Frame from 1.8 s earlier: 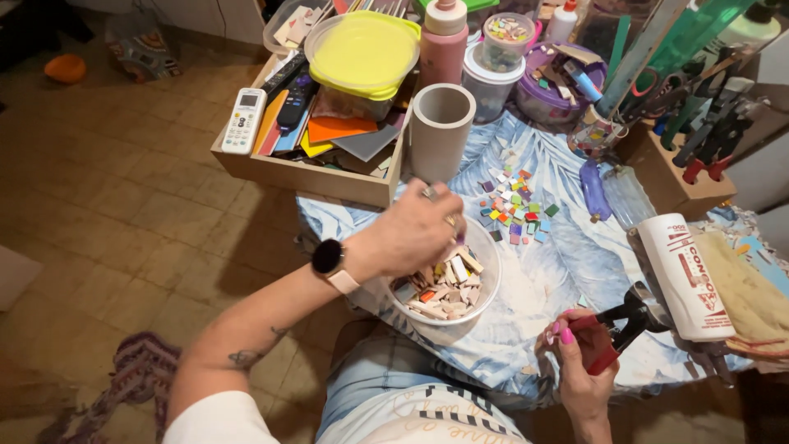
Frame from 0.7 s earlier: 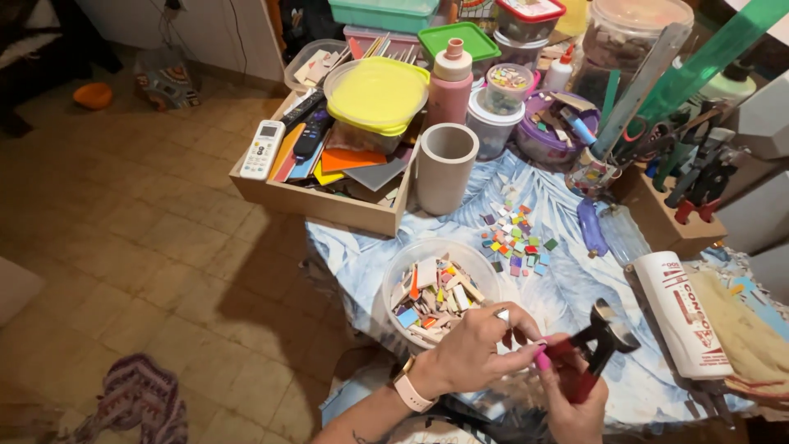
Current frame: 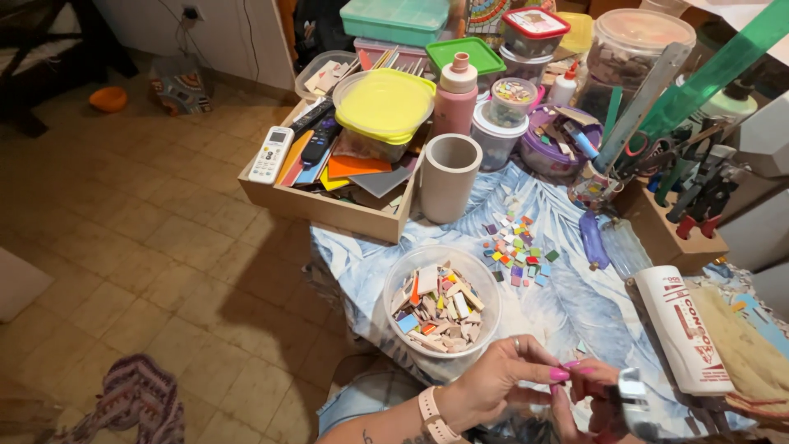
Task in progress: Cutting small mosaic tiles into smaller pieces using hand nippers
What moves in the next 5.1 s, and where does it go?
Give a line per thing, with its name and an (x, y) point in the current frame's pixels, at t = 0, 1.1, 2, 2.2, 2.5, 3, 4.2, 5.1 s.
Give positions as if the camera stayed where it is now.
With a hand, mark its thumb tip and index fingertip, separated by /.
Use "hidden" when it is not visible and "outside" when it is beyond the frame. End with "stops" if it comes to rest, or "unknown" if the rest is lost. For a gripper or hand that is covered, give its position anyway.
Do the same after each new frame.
red-handled tile nippers: (623, 407) (617, 390) (607, 391) (607, 390) (607, 391) (623, 395) stops
left hand: (560, 373)/(546, 364) (556, 365)/(552, 363) (549, 351)/(550, 372) (547, 351)/(551, 371) (551, 357)/(550, 370) (569, 381)/(565, 394) (571, 399)/(569, 417) (566, 401)/(545, 410)
right hand: (555, 386)/(570, 366) (570, 388)/(580, 370) (560, 387)/(562, 369) (563, 394)/(562, 370) (565, 395)/(565, 371) (571, 395)/(585, 371) (580, 423)/(592, 385) (569, 426)/(586, 385)

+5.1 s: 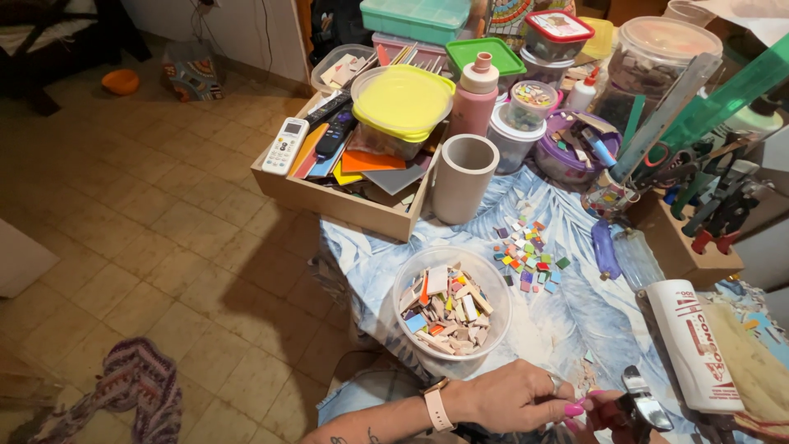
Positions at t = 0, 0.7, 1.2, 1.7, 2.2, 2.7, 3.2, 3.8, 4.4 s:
right hand: (572, 432)/(591, 393) (568, 424)/(588, 393) (569, 429)/(588, 393) (571, 421)/(587, 392) (567, 420)/(587, 391) (576, 427)/(589, 391) (572, 422)/(587, 391) (570, 421)/(588, 389) (603, 416)/(597, 389)

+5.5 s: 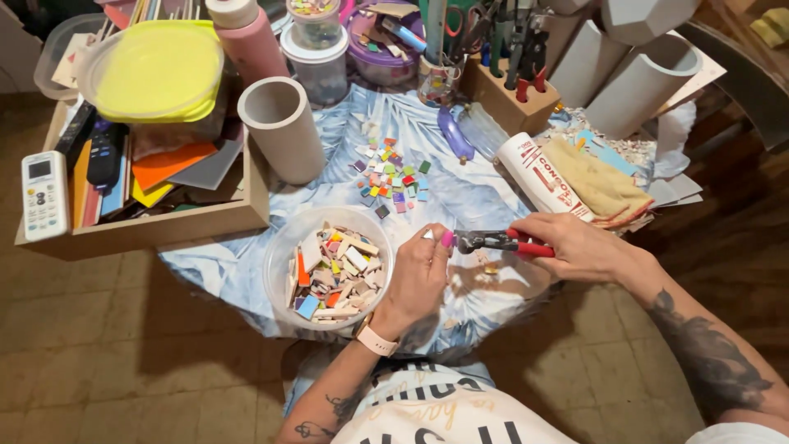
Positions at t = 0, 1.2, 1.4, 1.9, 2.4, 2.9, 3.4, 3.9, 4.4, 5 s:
red-handled tile nippers: (499, 242) (500, 247) (499, 248) (502, 252) (500, 252) (515, 234) (498, 222) (495, 237) (509, 229) (503, 245)
small purple tile piece: (455, 239) (460, 247) (459, 246) (461, 251) (460, 249) (457, 243) (451, 243) (465, 254) (445, 240) (454, 241)
left hand: (448, 236)/(448, 257) (453, 240)/(449, 264) (452, 239)/(448, 263) (455, 245)/(454, 265) (453, 246)/(450, 267) (446, 240)/(465, 253) (440, 244)/(460, 254) (458, 252)/(459, 270) (440, 234)/(445, 255) (446, 237)/(443, 264)
right hand: (525, 257)/(510, 232) (530, 265)/(509, 241) (524, 265)/(509, 246) (528, 269)/(515, 251) (526, 268)/(515, 253) (493, 263)/(491, 256) (455, 252)/(467, 233) (464, 272)/(479, 247) (526, 258)/(512, 232) (518, 257)/(512, 243)

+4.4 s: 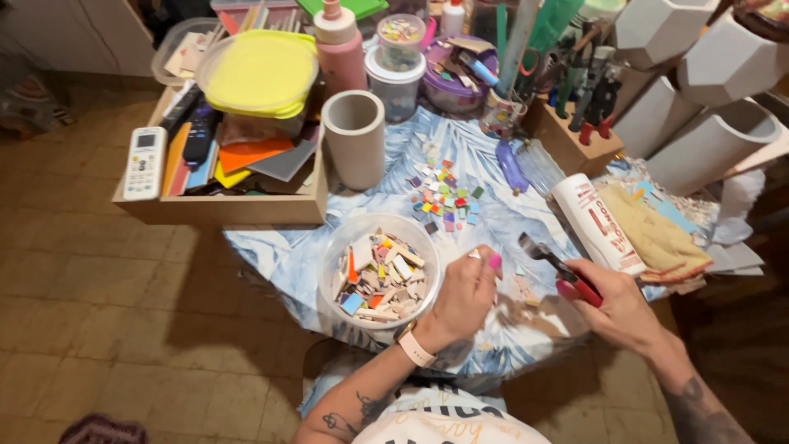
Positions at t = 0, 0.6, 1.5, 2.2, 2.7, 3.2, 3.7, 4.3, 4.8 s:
red-handled tile nippers: (558, 265) (552, 279) (549, 283) (569, 270) (552, 287) (550, 290) stops
small purple tile piece: (498, 263) (507, 265) (510, 266) (510, 269) (517, 272) stops
left hand: (495, 256)/(495, 277) (501, 259)/(492, 286) (506, 263)/(500, 282) (505, 261)/(506, 284) (512, 269)/(506, 288) (510, 267)/(504, 282) (509, 268)/(504, 282) stops
right hand: (573, 296)/(561, 269) (567, 293)/(561, 278) (574, 313)/(557, 290) (550, 304)/(553, 291) (569, 311)/(556, 283) (567, 314)/(548, 281) (567, 318)/(553, 292) stops

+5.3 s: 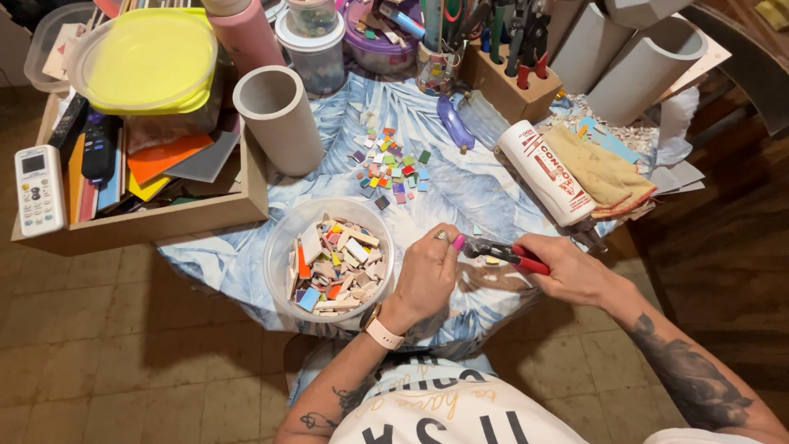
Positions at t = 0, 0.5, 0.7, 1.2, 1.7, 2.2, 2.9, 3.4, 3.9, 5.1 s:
red-handled tile nippers: (503, 253) (510, 239) (519, 227) (535, 221) (506, 213) (559, 211) (525, 229) (524, 231) (467, 209) (343, 207)
small purple tile piece: (465, 243) (463, 238) (461, 236) (462, 231) hidden hidden (464, 254) (308, 190) (315, 214) (321, 238)
left hand: (457, 237)/(457, 254) (456, 235)/(463, 252) (450, 238)/(469, 246) (450, 252)/(470, 229) (433, 238)/(428, 209) (465, 267)/(450, 252) (458, 255)/(461, 239) (308, 196)/(310, 179) (312, 232)/(317, 203) (314, 238)/(316, 226)
right hand: (526, 274)/(514, 258) (519, 266)/(513, 247) (507, 257)/(506, 257) (475, 253)/(495, 233) (456, 224)/(469, 216) (501, 220)/(511, 214) (490, 257)/(494, 248) (488, 265)/(490, 254) (431, 254)/(432, 238) (328, 241)/(328, 225)

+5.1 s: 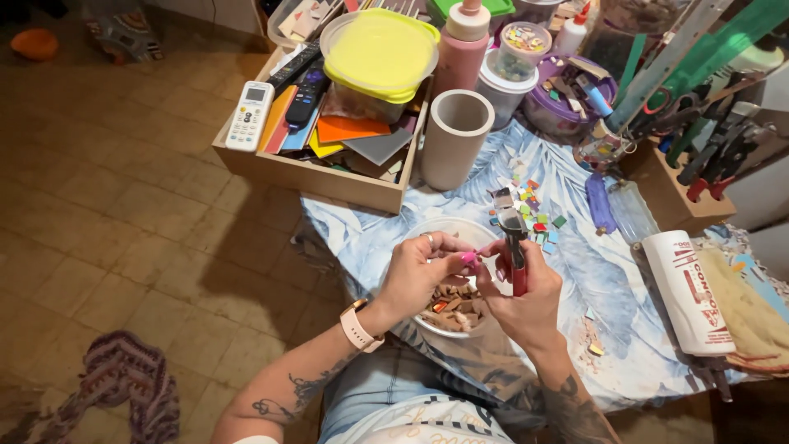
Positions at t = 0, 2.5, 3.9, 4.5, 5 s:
red-handled tile nippers: (513, 242) (547, 243) (550, 246) (568, 261) (564, 258)
small purple tile piece: (476, 259) (485, 268) (489, 269) (503, 271) (506, 267)
right hand: (481, 264)/(494, 251) (483, 278)/(505, 252) (487, 279)/(508, 254) (501, 279)/(526, 257) (503, 283)/(525, 262)

